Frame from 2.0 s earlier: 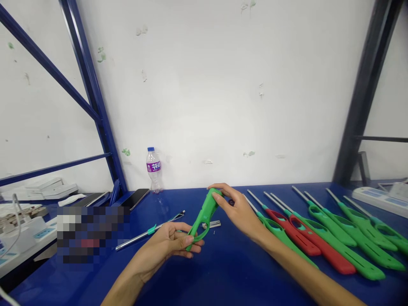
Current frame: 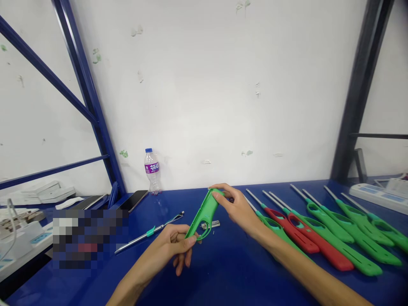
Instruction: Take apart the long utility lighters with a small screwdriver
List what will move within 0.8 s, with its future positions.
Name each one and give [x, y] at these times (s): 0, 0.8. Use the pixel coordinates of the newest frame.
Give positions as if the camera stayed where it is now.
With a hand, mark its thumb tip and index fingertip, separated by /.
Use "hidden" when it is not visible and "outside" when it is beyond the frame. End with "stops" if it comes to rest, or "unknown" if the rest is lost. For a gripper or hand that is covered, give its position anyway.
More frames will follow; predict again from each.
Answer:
green lighter casing half: [203, 215] [185, 216]
left hand: [201, 235]/[198, 247] [171, 202]/[168, 220]
right hand: [213, 192]/[208, 188] [200, 227]/[192, 222]

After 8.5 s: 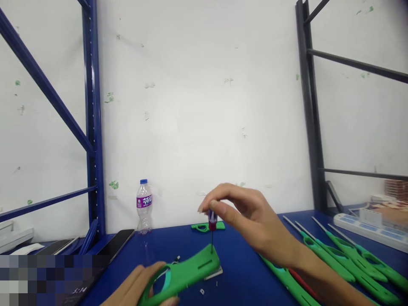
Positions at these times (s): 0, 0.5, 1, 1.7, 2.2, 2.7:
small purple-handled screwdriver: [212, 221] [236, 282] [240, 291] [240, 300] [243, 292] [245, 296]
right hand: [214, 206]/[204, 217] [232, 292]/[228, 279] [236, 298]/[230, 281] [242, 302]/[234, 286] [241, 293]/[236, 278] [243, 295]/[241, 286]

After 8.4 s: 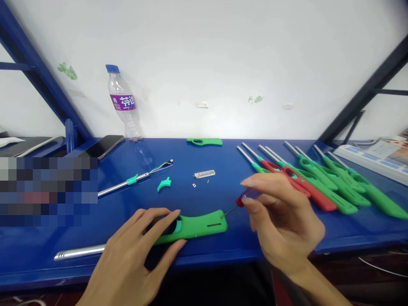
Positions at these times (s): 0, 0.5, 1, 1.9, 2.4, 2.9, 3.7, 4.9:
small purple-handled screwdriver: [247, 197] [251, 195] [249, 192] [252, 204] [254, 211] [251, 213] [251, 205] [256, 217]
left hand: [180, 240]/[180, 211] [181, 244]/[182, 217] [182, 247]/[181, 218] [180, 247]/[181, 225] stops
right hand: [245, 200]/[252, 185] [241, 202]/[267, 173] [247, 199]/[255, 176] [246, 216]/[262, 193] [248, 215]/[271, 207] [247, 216]/[268, 211] [243, 215]/[273, 200] [241, 219]/[278, 215]

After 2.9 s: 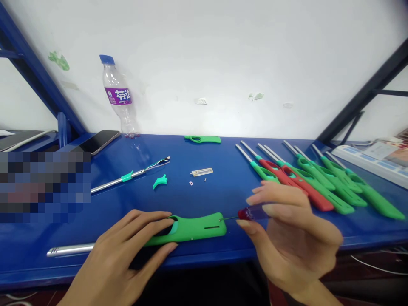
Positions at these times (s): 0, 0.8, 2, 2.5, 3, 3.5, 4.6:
small purple-handled screwdriver: [249, 213] [250, 205] [254, 217] [256, 237] [258, 217] [228, 211] [223, 205]
left hand: [175, 247]/[175, 225] [175, 247]/[177, 223] [175, 245]/[176, 222] [174, 245]/[175, 221] [174, 246]/[175, 222] [170, 239]/[170, 217] [170, 242]/[174, 220]
right hand: [244, 216]/[268, 212] [241, 215]/[273, 200] [239, 219]/[279, 218] [240, 226]/[222, 228] [250, 210]/[235, 204] [226, 212]/[216, 208] [219, 207]/[217, 212]

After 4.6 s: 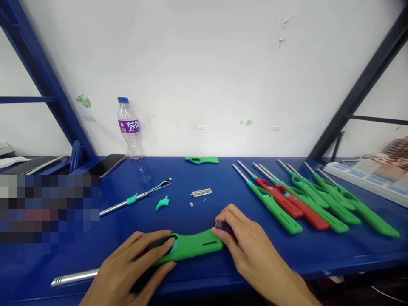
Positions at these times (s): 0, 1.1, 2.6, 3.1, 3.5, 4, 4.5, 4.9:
small purple-handled screwdriver: [222, 225] [227, 231] [235, 231] [235, 243] [246, 251] [250, 247] [274, 283] [240, 245]
tiny metal screw: hidden hidden [215, 226] [215, 224] [217, 227] [219, 230] [213, 221] [209, 215]
right hand: [218, 228]/[217, 233] [217, 229]/[210, 229] [230, 227]/[218, 228] [225, 225]/[215, 225] [229, 225]/[215, 226] [234, 225]/[221, 230] [244, 241]/[230, 253] [244, 240]/[213, 222]

